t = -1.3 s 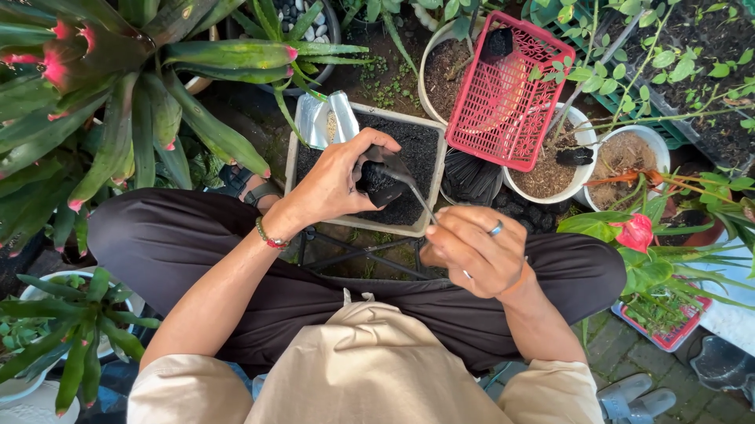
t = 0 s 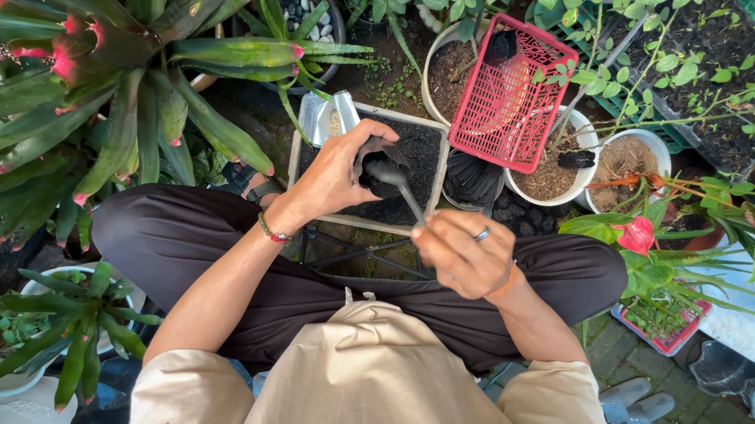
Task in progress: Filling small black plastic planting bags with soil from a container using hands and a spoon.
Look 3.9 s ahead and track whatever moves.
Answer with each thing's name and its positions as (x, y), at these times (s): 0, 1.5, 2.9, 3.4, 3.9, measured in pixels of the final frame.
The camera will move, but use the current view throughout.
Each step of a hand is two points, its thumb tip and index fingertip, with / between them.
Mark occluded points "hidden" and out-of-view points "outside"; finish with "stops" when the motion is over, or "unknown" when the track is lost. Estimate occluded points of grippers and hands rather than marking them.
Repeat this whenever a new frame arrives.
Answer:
left hand: (395, 193)/(393, 139) (389, 196)/(393, 135) (388, 194)/(392, 137) (380, 178)/(382, 135) (372, 163)/(385, 130)

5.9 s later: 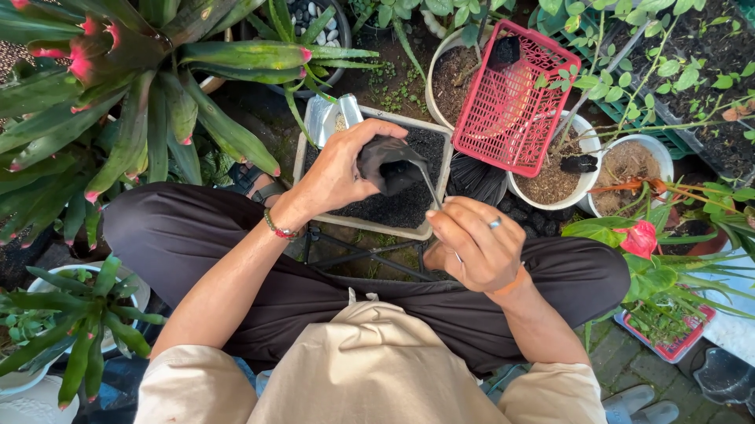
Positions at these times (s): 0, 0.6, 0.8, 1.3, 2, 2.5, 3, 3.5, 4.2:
small black plastic planting bag: (388, 165) (378, 159) (369, 157) (341, 156) (348, 153) (349, 148) (377, 163) (385, 172) (379, 167)
metal spoon: (431, 188) (461, 175) (483, 156) (405, 172) (412, 186) (457, 157) (471, 175) (424, 183) (410, 203)
left hand: (399, 184)/(402, 136) (390, 181)/(401, 130) (384, 177)/(391, 122) (356, 178)/(362, 123) (348, 179)/(364, 122) (366, 171)/(370, 118) (379, 189)/(392, 141) (390, 193)/(402, 145) (389, 194)/(399, 142)
right hand: (440, 222)/(428, 210) (510, 226)/(485, 207) (534, 183)/(511, 165) (415, 168)/(409, 166) (427, 180)/(419, 178) (494, 146)/(475, 148) (525, 176)/(499, 176) (438, 221)/(430, 206) (435, 247)/(420, 234)

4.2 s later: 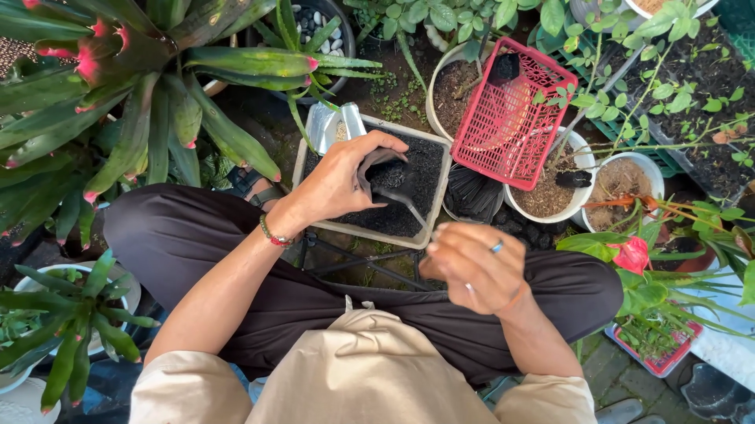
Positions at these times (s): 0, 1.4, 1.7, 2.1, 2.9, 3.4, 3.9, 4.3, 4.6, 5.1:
small black plastic planting bag: (383, 175) (380, 172) (381, 172) (382, 173) (379, 165) (403, 188) (420, 193) (427, 182) (427, 184) (407, 203)
metal spoon: (416, 213) (414, 205) (418, 203) (425, 197) (505, 187) hidden hidden hidden hidden (449, 194)
left hand: (392, 202)/(405, 151) (391, 197)/(404, 146) (393, 195)/(404, 146) (396, 196)/(405, 147) (392, 188)/(399, 138) (398, 210)/(420, 162) (385, 221)/(399, 154) (362, 198)/(368, 191) (365, 208)/(394, 161) (396, 226)/(431, 183)
right hand: (440, 256)/(426, 244) (425, 239)/(414, 230) (434, 236)/(419, 228) (441, 235)/(428, 224) (574, 202)/(529, 186) (425, 187)/(432, 177) (449, 189)/(444, 197) (452, 186)/(457, 195) (452, 187)/(456, 196) (438, 203)/(436, 207)

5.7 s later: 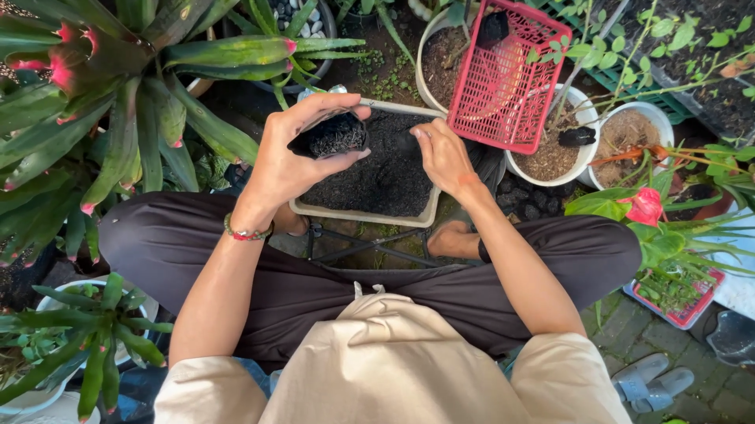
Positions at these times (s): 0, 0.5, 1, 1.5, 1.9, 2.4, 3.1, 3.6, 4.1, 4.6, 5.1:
small black plastic planting bag: (332, 135) (330, 126) (325, 128) (345, 135) (364, 147) (380, 163) (383, 162) (381, 162) (380, 161) (372, 154) (374, 150)
metal spoon: hidden hidden (413, 170) (454, 136) (507, 142) (467, 164) (426, 173) (426, 178) (428, 182) (425, 174) (419, 177)
left hand: (363, 156)/(363, 98) (352, 156)/(347, 86) (361, 163)/(346, 105) (369, 167)/(359, 110) (380, 168)/(378, 114) (383, 185)/(394, 138) (391, 181)/(401, 129) (385, 170)/(401, 131) (391, 175)/(401, 125) (390, 182)/(391, 123) (392, 176)/(390, 114)
right hand: (420, 133)/(412, 133) (421, 158)/(414, 160) (427, 160)/(417, 165) (492, 117)/(467, 127) (572, 124)/(532, 133) (517, 150)/(488, 164) (442, 202)/(430, 192) (442, 211)/(430, 201) (450, 222)/(433, 209) (440, 212)/(431, 202) (436, 215)/(424, 202)

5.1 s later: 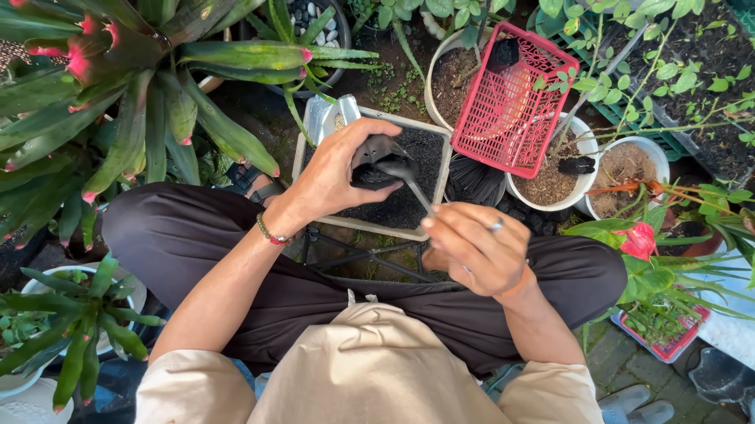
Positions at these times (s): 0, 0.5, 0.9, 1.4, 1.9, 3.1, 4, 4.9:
metal spoon: (421, 197) (412, 207) (412, 209) (422, 200) (420, 199) (427, 188) (415, 206) (429, 189)
left hand: (392, 190)/(397, 130) (391, 190)/(380, 140) (393, 193)/(405, 138) (390, 197)/(397, 137) (390, 190)/(400, 125) (390, 188)/(392, 131) stops
right hand: (434, 236)/(423, 221) (432, 242)/(415, 233) (427, 243)/(415, 235) (439, 240)/(422, 226) (432, 236)/(422, 223) (438, 236)/(429, 220) (433, 239)/(421, 228) (459, 230)/(443, 219)

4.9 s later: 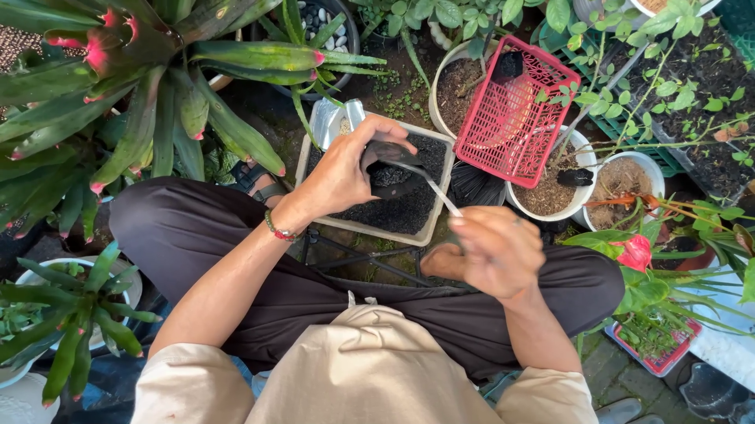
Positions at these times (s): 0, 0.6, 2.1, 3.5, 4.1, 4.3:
small black plastic planting bag: (386, 166) (350, 141) (361, 145) (388, 168) (384, 168) (367, 154)
metal spoon: (438, 191) (423, 159) (472, 164) (424, 190) (432, 195) (493, 152)
left hand: (404, 190)/(403, 134) (377, 163)/(376, 103) (381, 167)/(382, 114) (400, 191)/(410, 141) (401, 192)/(408, 137) (386, 175)/(391, 117)
right hand: (466, 230)/(450, 220) (444, 162)/(438, 155) (507, 158)/(495, 157) (431, 224)/(429, 216) (463, 231)/(447, 216) (551, 185)/(527, 168)

